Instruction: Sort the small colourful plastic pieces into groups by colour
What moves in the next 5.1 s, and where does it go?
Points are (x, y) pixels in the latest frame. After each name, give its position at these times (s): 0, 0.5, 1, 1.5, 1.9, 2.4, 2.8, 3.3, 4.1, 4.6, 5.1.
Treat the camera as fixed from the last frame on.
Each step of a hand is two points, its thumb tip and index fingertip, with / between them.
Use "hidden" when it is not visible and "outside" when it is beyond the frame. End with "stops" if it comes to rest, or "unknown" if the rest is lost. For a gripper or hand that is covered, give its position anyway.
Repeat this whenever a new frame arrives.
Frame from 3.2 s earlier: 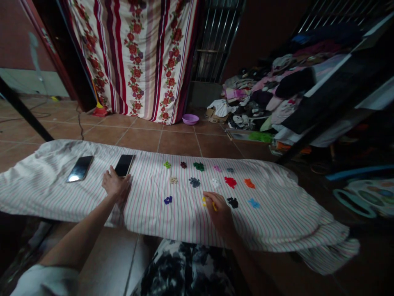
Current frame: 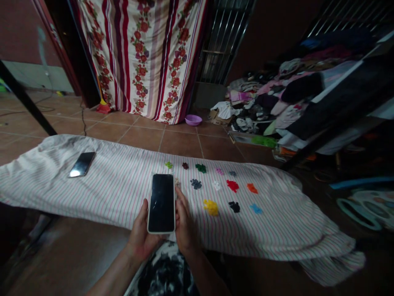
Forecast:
smartphone in a white case: (162, 203) (154, 196) (157, 198) (160, 194) (161, 191) (143, 181) stops
left hand: (152, 200)/(167, 202) (147, 192)/(159, 191) (150, 195)/(158, 191) (148, 197)/(164, 191) (149, 198)/(167, 193) (135, 182)/(149, 179) (134, 178)/(149, 177) stops
right hand: (180, 199)/(174, 190) (165, 193)/(166, 184) (168, 196)/(168, 186) (178, 206)/(174, 191) (182, 211)/(175, 194) (172, 200)/(171, 192) (171, 183)/(172, 174) (168, 184)/(167, 177) (170, 184)/(169, 177) (163, 183)/(164, 178) (169, 184)/(169, 176)

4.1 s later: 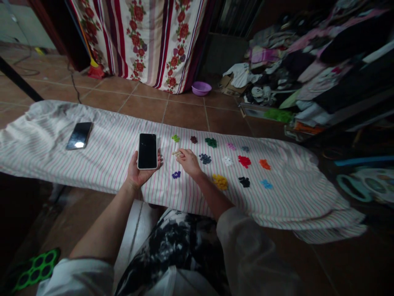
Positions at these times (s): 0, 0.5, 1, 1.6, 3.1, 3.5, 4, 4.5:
smartphone in a white case: (148, 151) (148, 151) (148, 152) (147, 152) (182, 186) (201, 219) (210, 228) (211, 227)
left hand: (138, 151)/(156, 150) (139, 150)/(156, 149) (139, 151)/(156, 149) (139, 151)/(156, 149) (165, 182)/(189, 183) (174, 208)/(212, 221) (184, 219)/(231, 233) (185, 216)/(223, 228)
right hand: (178, 158)/(176, 151) (170, 156)/(171, 152) (177, 158)/(176, 150) (175, 157)/(175, 149) (217, 211)/(205, 185) (243, 253)/(223, 213) (254, 257)/(230, 218) (256, 259)/(236, 228)

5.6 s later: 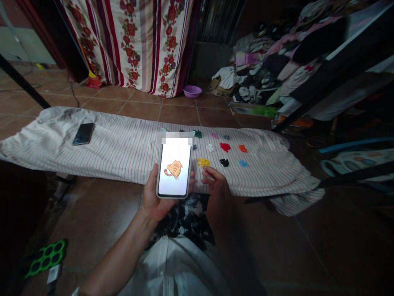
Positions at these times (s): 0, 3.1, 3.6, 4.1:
smartphone in a white case: (175, 168) (168, 173) (180, 140) (175, 140)
left hand: (158, 164)/(182, 162) (152, 170)/(176, 169) (160, 136)/(190, 134) (158, 136)/(186, 136)

